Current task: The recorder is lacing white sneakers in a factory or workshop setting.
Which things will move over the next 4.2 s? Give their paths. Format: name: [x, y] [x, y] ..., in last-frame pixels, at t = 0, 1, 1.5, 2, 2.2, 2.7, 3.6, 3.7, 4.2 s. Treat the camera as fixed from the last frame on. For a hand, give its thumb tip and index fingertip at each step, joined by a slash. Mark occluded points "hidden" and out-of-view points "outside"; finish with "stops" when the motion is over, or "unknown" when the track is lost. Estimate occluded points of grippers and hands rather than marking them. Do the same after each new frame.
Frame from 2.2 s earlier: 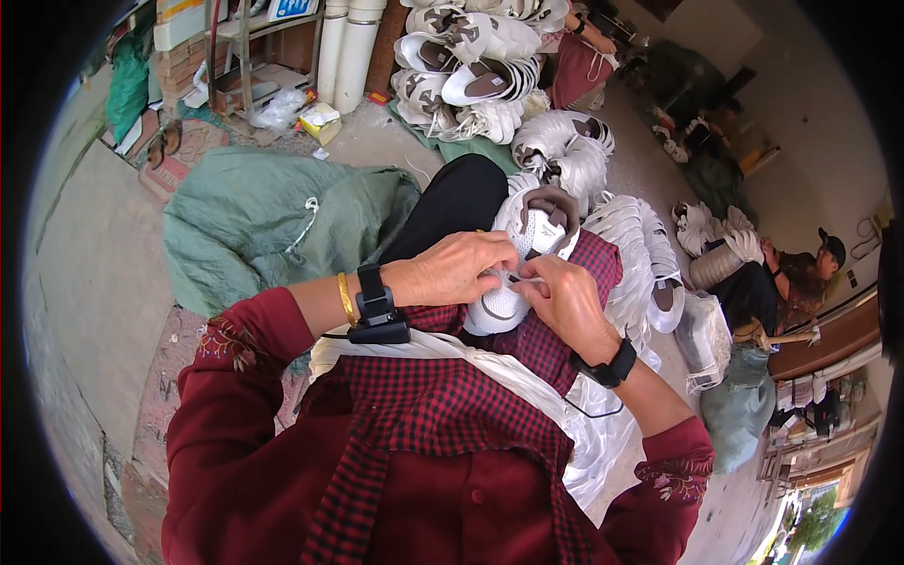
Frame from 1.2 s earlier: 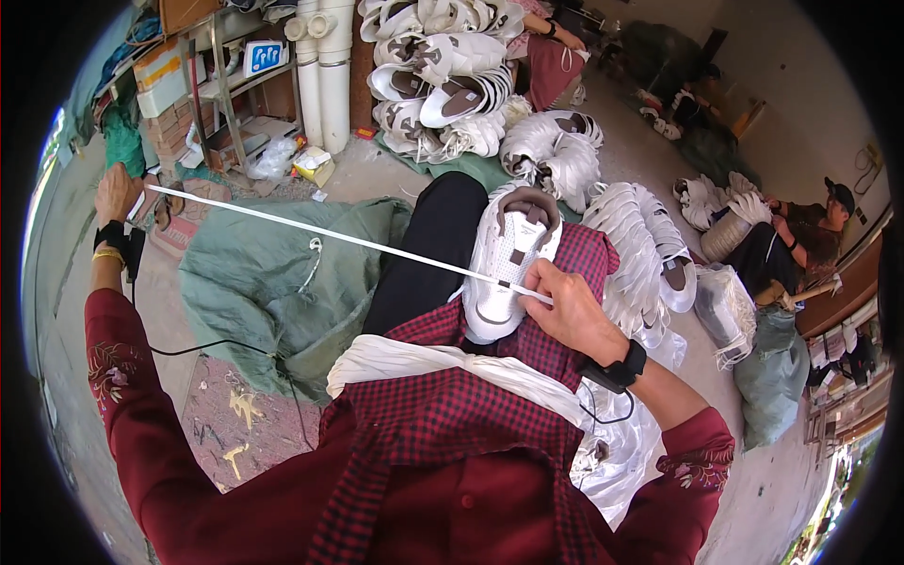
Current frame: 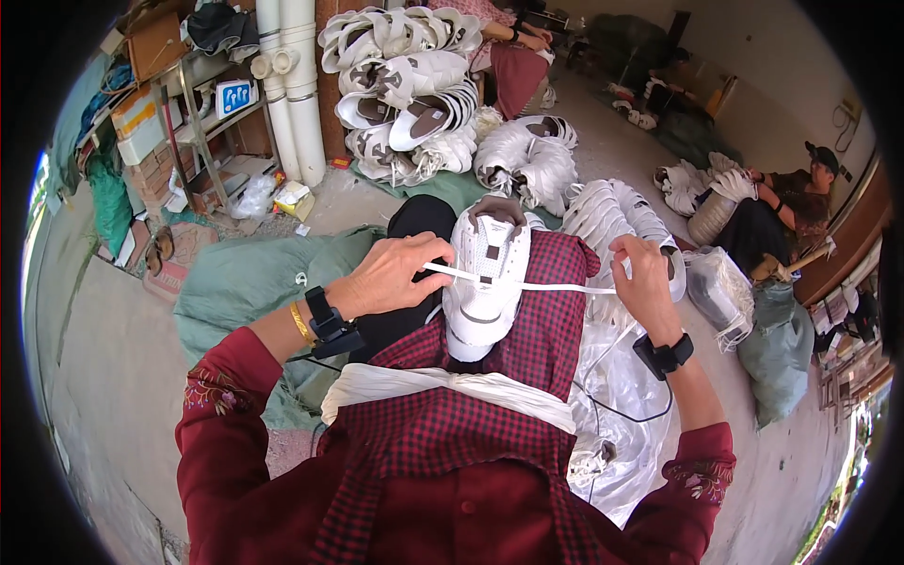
flat white shoelace: [508, 284] [466, 278] [521, 292] [483, 271] [475, 284] [484, 279] [477, 282] [477, 282] [485, 280]
left hand: [446, 283]/[445, 261] [179, 224]/[180, 220] [118, 236]/[117, 228] unknown
right hand: [606, 266]/[605, 252] [743, 344]/[743, 346] [781, 364]/[780, 366] [814, 368]/[815, 359] [758, 318]/[756, 311] [515, 280]/[516, 279] [506, 282]/[507, 276] [506, 282]/[506, 275] [517, 280]/[509, 266]

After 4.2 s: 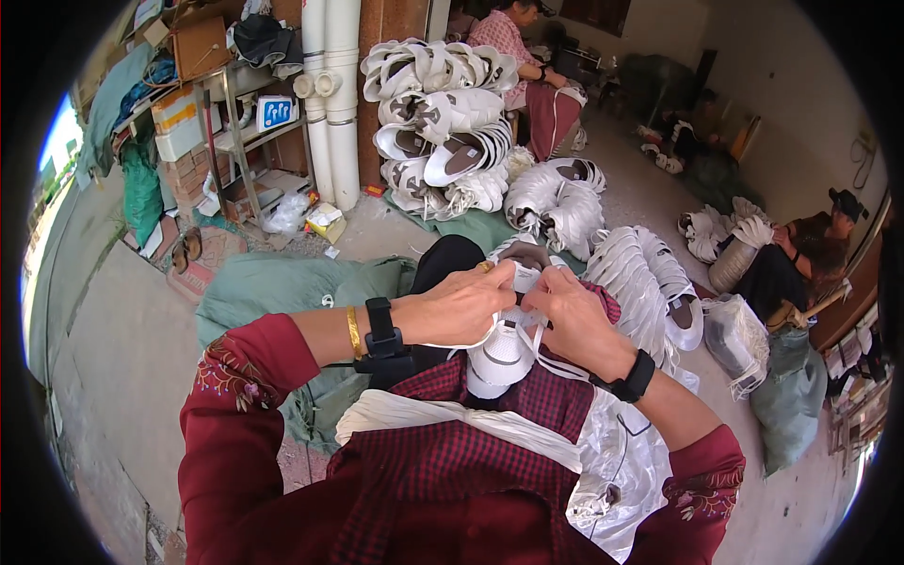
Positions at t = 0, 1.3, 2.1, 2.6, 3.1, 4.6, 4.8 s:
flat white shoelace: [508, 322] [525, 343] [510, 325] [518, 336] hidden [527, 232] [519, 226]
left hand: [484, 315]/[500, 307] [488, 313]/[481, 312] [525, 256]/[535, 255] [544, 293]/[546, 309] unknown
right hand: [539, 324]/[532, 310] [519, 323]/[530, 323] [550, 260]/[537, 257] [539, 270]/[526, 273] [530, 303]/[523, 304] [564, 273]/[560, 237] [520, 237]/[506, 256]

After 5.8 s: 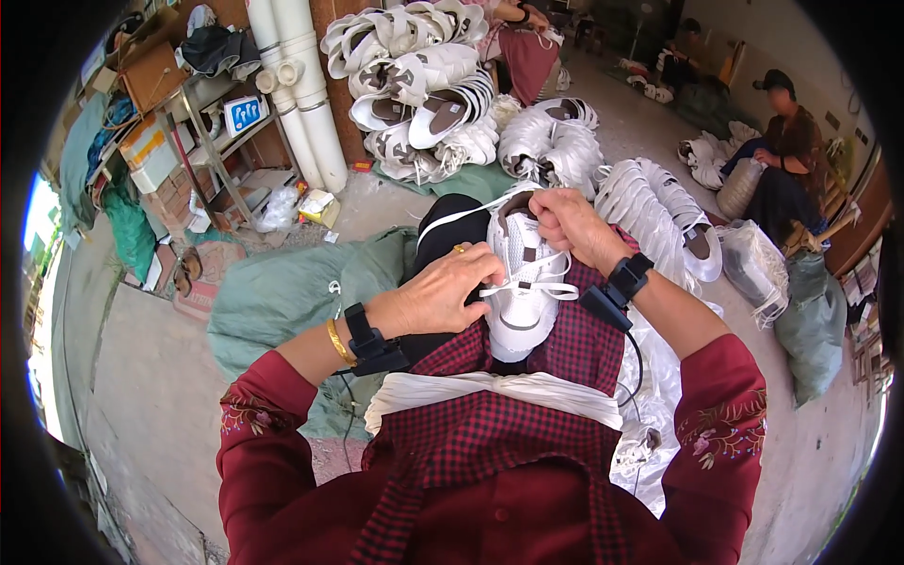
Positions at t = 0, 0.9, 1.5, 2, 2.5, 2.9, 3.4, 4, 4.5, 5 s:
flat white shoelace: [525, 271] [527, 268] [518, 212] [551, 189] [512, 158] [569, 204] [515, 218] [613, 178] [606, 167] [583, 164]
left hand: [486, 307]/[489, 286] [471, 276]/[474, 269] [505, 346]/[523, 326] [502, 288]/[509, 277] [508, 287]/[503, 279] [512, 293]/[496, 271] [482, 264]/[481, 261] [488, 257]/[494, 253] [485, 265]/[491, 262] [530, 264]/[549, 251]
right hand: [536, 196]/[538, 215] [531, 198]/[534, 215] [492, 139]/[500, 159] [511, 73]/[523, 106] [545, 144]/[548, 176] [581, 84]/[581, 107] [503, 101]/[481, 136] [667, 22]/[659, 43] [646, 6]/[635, 26] outside/[594, 28]

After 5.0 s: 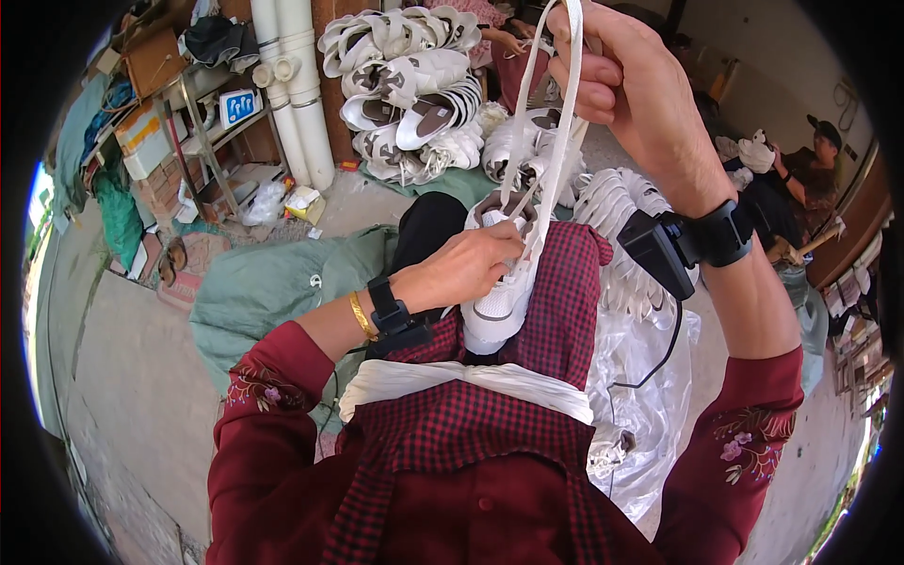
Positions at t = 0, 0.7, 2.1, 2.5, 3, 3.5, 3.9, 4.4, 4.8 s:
flat white shoelace: [554, 162] [530, 163] [588, 153] [497, 266] [493, 264] [499, 269] [503, 273] [482, 276] [443, 257]
left hand: [504, 260]/[523, 248] [497, 275]/[493, 262] [405, 204]/[424, 240] [320, 193]/[327, 198] [446, 247]/[451, 231] [366, 241]/[361, 233] [165, 205]/[159, 210] [185, 209]/[187, 209] [199, 230]/[200, 235]
right hand: [568, 4]/[563, 36] [554, 6]/[567, 48] [728, 67]/[724, 83] [659, 243]/[660, 241] [533, 269]/[531, 251] [628, 275]/[632, 272] [799, 301]/[802, 305] [817, 295]/[818, 293] [495, 239]/[496, 214]

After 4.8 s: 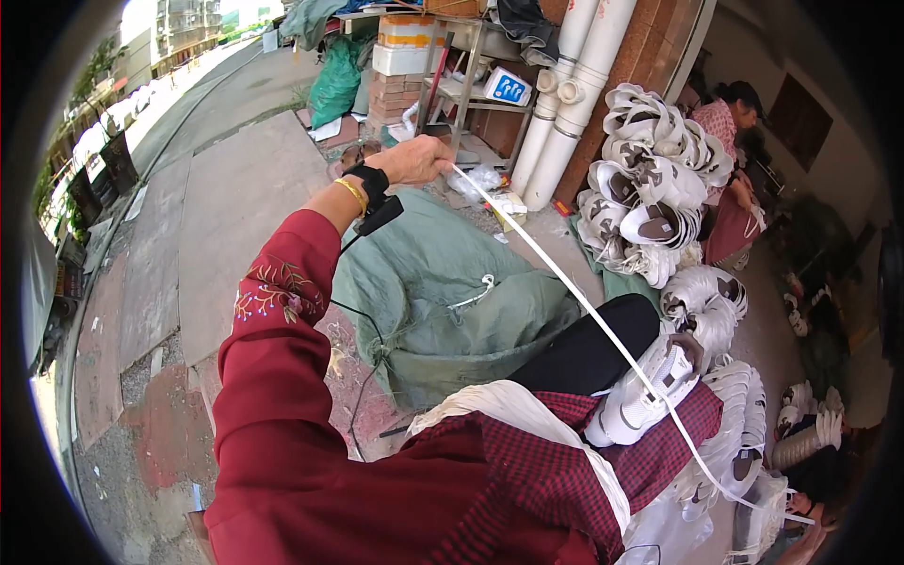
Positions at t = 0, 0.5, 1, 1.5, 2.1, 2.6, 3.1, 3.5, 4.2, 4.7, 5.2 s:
white sneaker upper with brown lining: [648, 387] [648, 387] [648, 387] [648, 387] [648, 387] [648, 387] [648, 391] [652, 389] [647, 401] [647, 406] [663, 400]
flat white shoelace: [621, 350] [624, 372] [631, 383] [618, 375] [622, 373] [615, 372] [628, 382] [640, 392] [641, 388] [627, 374] [639, 380]
left hand: [447, 165]/[442, 168] [380, 210]/[380, 217] [359, 238]/[366, 233] [345, 221]/[346, 218] [358, 209]/[354, 206] [332, 191]/[340, 182] [524, 234]/[542, 227] [629, 367]/[639, 370] [632, 373]/[650, 364] [633, 364]/[639, 359] [632, 363]/[647, 361]

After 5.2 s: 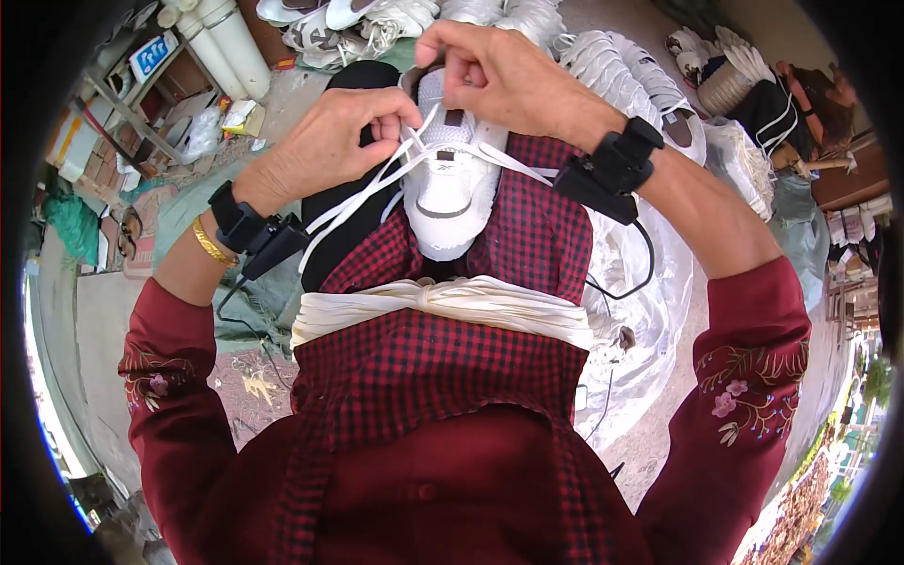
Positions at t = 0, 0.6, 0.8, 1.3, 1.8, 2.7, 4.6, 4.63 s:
white sneaker upper with brown lining: [452, 162] [348, 201] [348, 201] [348, 201] [348, 201] [348, 201] [406, 155] [404, 155]
flat white shoelace: [427, 151] [530, 171] [442, 152] [495, 149] [493, 150] [466, 132] [456, 128] [455, 128]
left hand: [399, 143]/[416, 123] [511, 222]/[506, 214] [502, 234]/[520, 221] [468, 140]/[477, 131] [469, 123]/[472, 114] [244, 105]/[251, 115] [411, 156]/[413, 136] [418, 164]/[420, 144]
right hand: [457, 96]/[437, 61] [495, 98]/[491, 87] [508, 101]/[494, 95] [476, 95]/[460, 77] [485, 131]/[472, 102] [706, 107]/[692, 106] [564, 83]/[577, 113] [588, 67]/[594, 104]

